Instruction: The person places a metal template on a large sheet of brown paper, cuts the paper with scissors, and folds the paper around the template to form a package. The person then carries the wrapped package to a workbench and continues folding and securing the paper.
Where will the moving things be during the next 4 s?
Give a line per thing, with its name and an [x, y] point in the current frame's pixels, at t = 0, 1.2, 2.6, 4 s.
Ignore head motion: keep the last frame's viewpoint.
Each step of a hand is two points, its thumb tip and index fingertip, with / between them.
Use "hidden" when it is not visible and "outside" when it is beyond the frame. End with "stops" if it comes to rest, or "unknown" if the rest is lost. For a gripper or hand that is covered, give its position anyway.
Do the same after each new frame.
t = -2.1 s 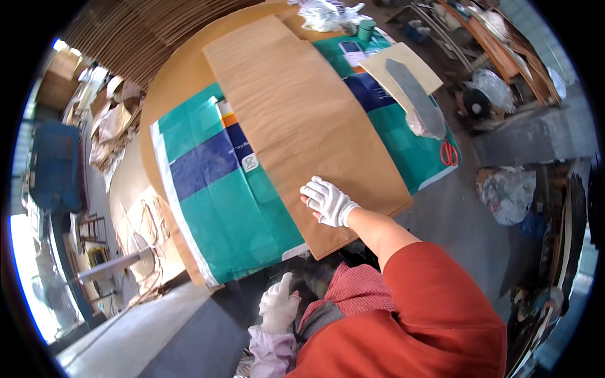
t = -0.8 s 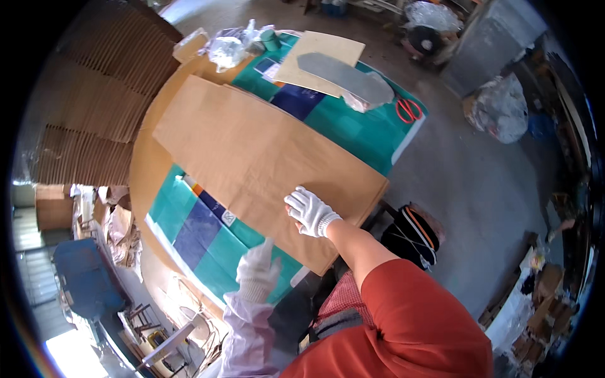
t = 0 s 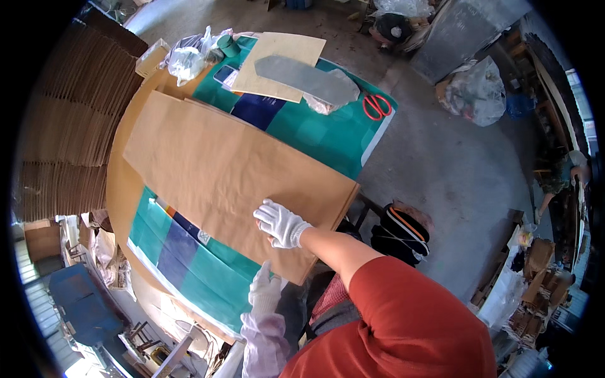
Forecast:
stack of brown paper bags: [234, 178] [234, 178] [234, 178] [245, 193]
red-handled scissors: [374, 106] [275, 199] [284, 195] [297, 209]
pointed metal template: [306, 79] [306, 79] [306, 79] [236, 195]
left hand: [275, 275]/[267, 263] [278, 251]/[271, 253] [256, 260]/[241, 264] [234, 255]/[229, 271]
right hand: [270, 239]/[259, 224] [292, 206]/[289, 194] [280, 154]/[282, 127] [280, 162]/[291, 138]

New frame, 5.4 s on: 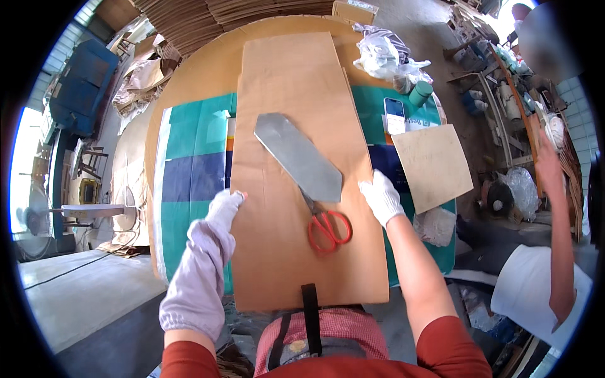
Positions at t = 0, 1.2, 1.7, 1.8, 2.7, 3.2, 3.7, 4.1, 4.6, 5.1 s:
stack of brown paper bags: [302, 170] [299, 127] [303, 133] [306, 132] [297, 152] [309, 207] [309, 205] [311, 214] [363, 214] [376, 219]
red-handled scissors: [325, 226] [317, 142] [306, 142] [307, 141] [320, 170] [328, 267] [326, 266] [324, 292] [341, 310] [353, 314]
pointed metal template: [299, 157] [294, 90] [299, 93] [302, 92] [293, 109] [306, 185] [307, 181] [303, 193] [348, 203] [365, 214]
left hand: [243, 194]/[240, 197] [250, 169]/[247, 178] [223, 165]/[233, 169] [224, 170]/[235, 175] [252, 204]/[243, 210] [257, 274]/[253, 273] [257, 227]/[240, 227] [247, 246]/[222, 242] [258, 243]/[244, 226] [255, 250]/[239, 242]
right hand: [362, 183]/[374, 173] [358, 156]/[363, 166] [342, 165]/[346, 165] [344, 164]/[344, 164] [360, 192]/[363, 199] [363, 271]/[366, 264] [359, 229]/[374, 224] [358, 258]/[377, 246] [390, 284]/[410, 271] [400, 282]/[411, 270]

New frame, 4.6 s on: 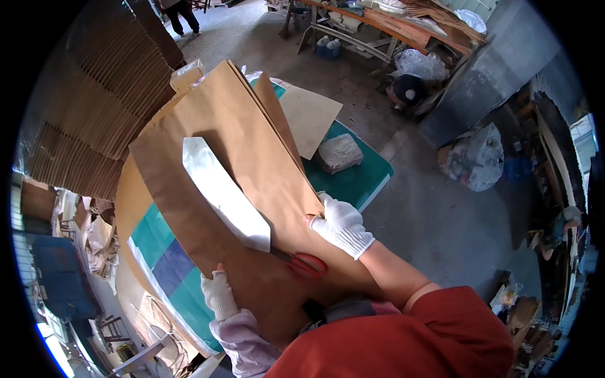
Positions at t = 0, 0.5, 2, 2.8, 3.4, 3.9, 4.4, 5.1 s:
stack of brown paper bags: [241, 194] [255, 191] [309, 201] [312, 174] [414, 105] [420, 76] [389, 38] [326, 15]
red-handled scissors: [302, 264] [313, 261] [350, 245] [361, 244] [435, 175] [444, 130] [425, 90] hidden
pointed metal template: [224, 196] [236, 194] [293, 188] [298, 172] [408, 99] [416, 71] [386, 36] [339, 30]
left hand: [219, 264]/[208, 262] [220, 269]/[211, 273] [277, 254]/[271, 251] [281, 245]/[256, 251] [372, 144]/[366, 136] [388, 107]/[383, 108] [371, 69]/[360, 71] [307, 27]/[296, 32]
right hand: [307, 217]/[319, 197] [317, 210]/[324, 196] [357, 205]/[361, 197] [375, 205]/[379, 191] [452, 150]/[456, 150] [459, 106]/[460, 105] [429, 62]/[430, 61] [354, 19]/[356, 22]

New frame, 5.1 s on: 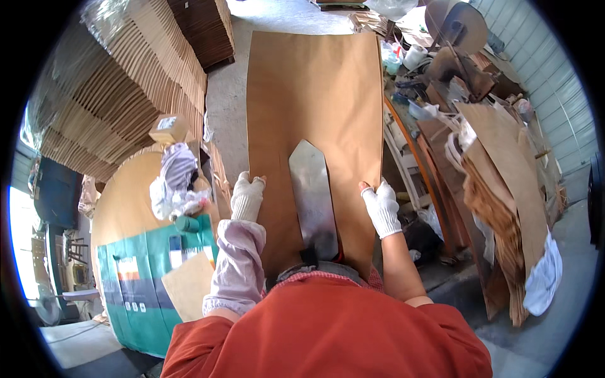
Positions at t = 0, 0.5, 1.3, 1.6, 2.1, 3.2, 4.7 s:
stack of brown paper bags: [316, 151] [290, 65] [275, 14] [274, 6] outside outside outside
pointed metal template: [313, 198] [296, 103] [277, 33] [276, 21] [274, 6] outside outside
left hand: [260, 176]/[248, 173] [252, 92]/[246, 97] [249, 31]/[244, 35] [252, 20]/[247, 23] [256, 4]/[251, 8] outside outside
right hand: [359, 183]/[369, 180] [330, 86]/[343, 86] [300, 23]/[304, 23] [295, 11]/[299, 12] [292, 1]/[295, 1] outside outside

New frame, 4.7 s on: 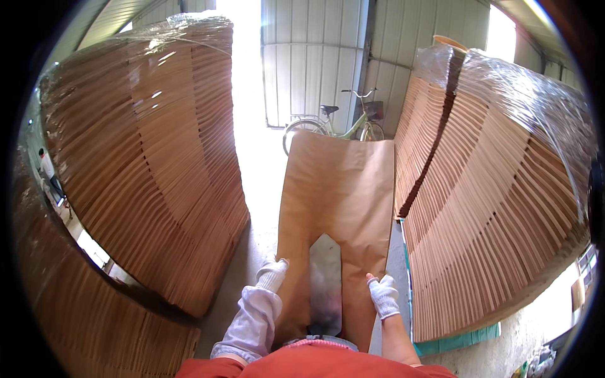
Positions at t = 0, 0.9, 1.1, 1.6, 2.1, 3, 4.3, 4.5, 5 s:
stack of brown paper bags: [335, 236] [313, 140] [300, 127] [279, 112] [249, 113] [197, 116] [142, 142] [132, 145] [111, 157]
pointed metal template: [325, 285] [311, 167] [300, 150] [282, 128] [256, 125] [206, 122] [153, 142] [142, 145] [121, 157]
left hand: [286, 260]/[276, 258] [284, 160]/[271, 157] [279, 143]/[268, 146] [264, 125]/[259, 128] [239, 126]/[236, 130] [195, 128]/[193, 132] [146, 150]/[145, 152] [135, 154]/[135, 156] [115, 164]/[115, 167]
right hand: [368, 274]/[378, 287] [335, 157]/[345, 165] [321, 141]/[330, 147] [298, 121]/[306, 125] [268, 116]/[270, 116] [214, 113]/[214, 113] [156, 135]/[156, 135] [144, 137]/[145, 138] [123, 149]/[123, 150]

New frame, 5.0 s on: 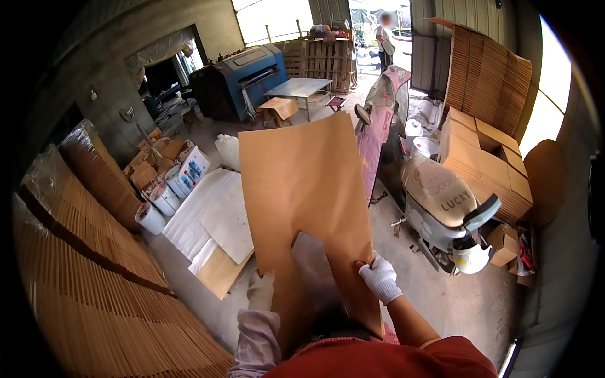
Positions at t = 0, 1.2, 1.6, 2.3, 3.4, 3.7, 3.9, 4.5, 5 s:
stack of brown paper bags: [307, 225] [294, 115] [307, 103] [323, 81] [336, 68] [329, 69] [322, 71] [315, 78] [317, 89]
pointed metal template: [316, 274] [296, 137] [306, 121] [321, 94] [334, 76] [330, 76] [325, 76] [318, 81] [322, 89]
left hand: [270, 270]/[266, 269] [271, 136]/[268, 140] [285, 120]/[282, 124] [306, 91]/[302, 94] [323, 75]/[320, 77] [318, 76]/[315, 80] [313, 79]/[310, 83] [307, 85]/[305, 88] [309, 96]/[308, 98]
right hand: [358, 265]/[365, 257] [319, 126]/[322, 125] [325, 112]/[329, 113] [337, 88]/[340, 89] [346, 72]/[348, 72] [341, 71]/[342, 72] [334, 70]/[335, 70] [326, 74]/[328, 76] [326, 82]/[328, 84]

